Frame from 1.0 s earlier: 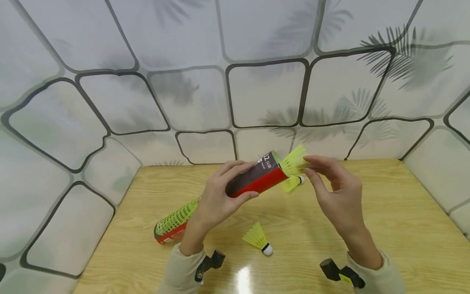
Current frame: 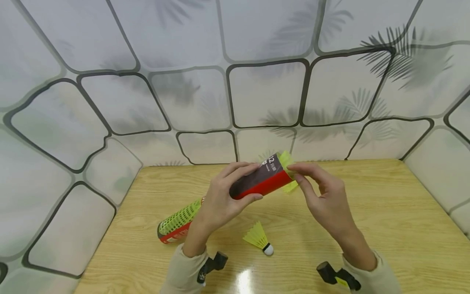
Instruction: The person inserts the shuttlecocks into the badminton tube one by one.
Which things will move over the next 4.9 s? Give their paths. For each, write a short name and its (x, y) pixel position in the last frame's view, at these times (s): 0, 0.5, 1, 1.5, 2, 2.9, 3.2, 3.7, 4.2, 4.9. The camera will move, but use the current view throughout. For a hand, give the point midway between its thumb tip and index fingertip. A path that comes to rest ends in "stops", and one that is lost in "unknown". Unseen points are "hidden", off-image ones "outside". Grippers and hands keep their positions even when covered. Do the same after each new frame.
red and black badminton tube: (222, 198) (222, 198) (221, 198) (219, 198) (207, 198) (191, 199) (189, 198) (189, 198) (193, 199) (203, 199)
yellow shuttlecock: (259, 239) (259, 239) (259, 239) (259, 239) (259, 239) (259, 239) (256, 238) (261, 236) (273, 214) (293, 180)
left hand: (261, 182) (260, 182) (262, 183) (256, 178) (243, 171) (227, 165) (224, 165) (225, 165) (230, 167) (241, 171)
right hand: (291, 174) (288, 176) (288, 176) (293, 171) (269, 196) (254, 233) (255, 234) (259, 230) (274, 209) (303, 181)

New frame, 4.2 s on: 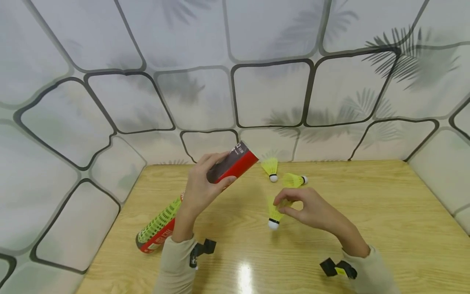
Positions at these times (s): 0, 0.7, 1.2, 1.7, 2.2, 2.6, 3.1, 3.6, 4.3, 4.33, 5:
red and black badminton tube: (197, 197) (207, 197) (215, 197) (221, 198) (225, 199) (227, 201) (230, 200) (230, 199) (229, 199) stops
yellow shuttlecock: (276, 212) (297, 179) (309, 166) (312, 163) (306, 161) (305, 162) (301, 164) (296, 165) (293, 165) (293, 165) (290, 167)
left hand: (233, 166) (244, 170) (254, 175) (260, 178) (264, 181) (267, 183) stops
right hand: (277, 209) (306, 180) (322, 169) (326, 167) (321, 165) (317, 168) (308, 172) (301, 175) (296, 178) stops

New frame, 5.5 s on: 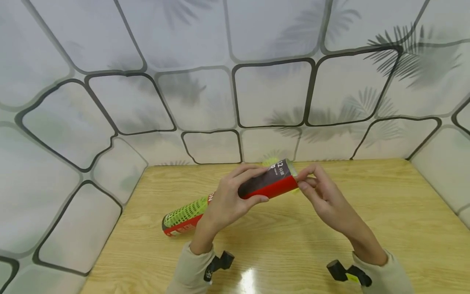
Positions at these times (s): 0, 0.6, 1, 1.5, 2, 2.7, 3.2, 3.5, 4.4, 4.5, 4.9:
red and black badminton tube: (229, 198) (224, 196) (213, 195) (203, 197) (205, 196) (207, 196) (211, 197) (212, 197) (216, 198) stops
yellow shuttlecock: (299, 187) (299, 187) (299, 187) (299, 187) (298, 178) (302, 176) (306, 174) (312, 171) (321, 163) stops
left hand: (269, 185) (262, 180) (249, 174) (242, 170) (243, 171) (245, 171) (248, 173) (249, 173) (255, 176) (256, 177) (259, 178)
right hand: (297, 182) (297, 175) (301, 171) (288, 177) (296, 178) (304, 175) (307, 172) (311, 167) (321, 161) stops

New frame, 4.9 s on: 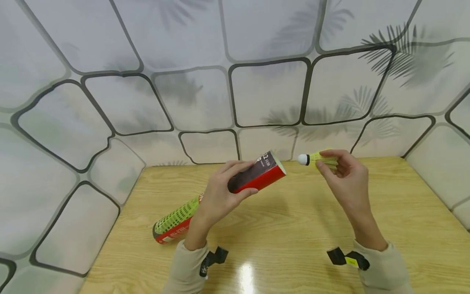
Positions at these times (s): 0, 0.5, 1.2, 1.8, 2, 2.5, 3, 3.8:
yellow shuttlecock: (315, 160) (313, 158) (307, 160) (300, 163) (297, 164) (292, 163) (289, 163) (285, 161)
left hand: (256, 177) (259, 178) (263, 181) stops
right hand: (318, 160) (319, 158) (312, 160) (306, 164) (304, 165) (297, 169) (292, 172) (288, 172)

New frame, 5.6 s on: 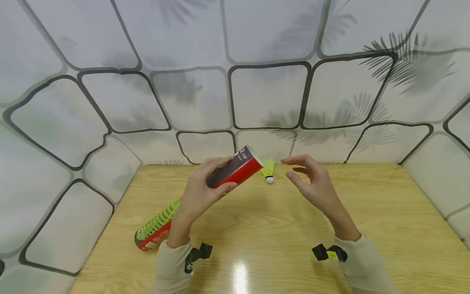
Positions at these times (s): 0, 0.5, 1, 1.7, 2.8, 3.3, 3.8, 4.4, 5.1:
red and black badminton tube: (198, 198) (189, 198) (189, 200) (187, 198) (196, 199) (205, 200) (213, 201) stops
yellow shuttlecock: (268, 171) (268, 171) (267, 170) (271, 176) (291, 166) (306, 160) (312, 159) (299, 162) (288, 165)
left hand: (234, 172) (223, 168) (222, 168) (219, 167) (230, 172) (240, 176) (250, 181) (255, 183) (256, 184)
right hand: (286, 168) (275, 167) (271, 166) (270, 173) (295, 165) (315, 162) (326, 162) (313, 166) (295, 172)

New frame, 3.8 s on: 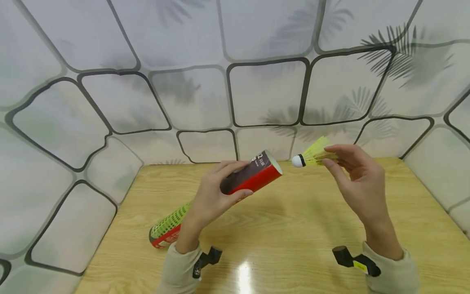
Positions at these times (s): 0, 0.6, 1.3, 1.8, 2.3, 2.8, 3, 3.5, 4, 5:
red and black badminton tube: (214, 199) (217, 200) (218, 199) (218, 199) (220, 199) (220, 200) (220, 201) (224, 197) (235, 196) (259, 203)
yellow shuttlecock: (311, 154) (299, 158) (287, 161) (282, 161) (281, 161) (280, 163) (279, 163) hidden hidden hidden
left hand: (251, 178) (256, 180) (257, 181) (257, 181) (259, 182) (259, 183) (260, 184) (264, 185) (277, 185) (303, 200)
right hand: (326, 158) (313, 162) (295, 168) (286, 172) (286, 173) (286, 174) (286, 176) (290, 178) (303, 179) (328, 194)

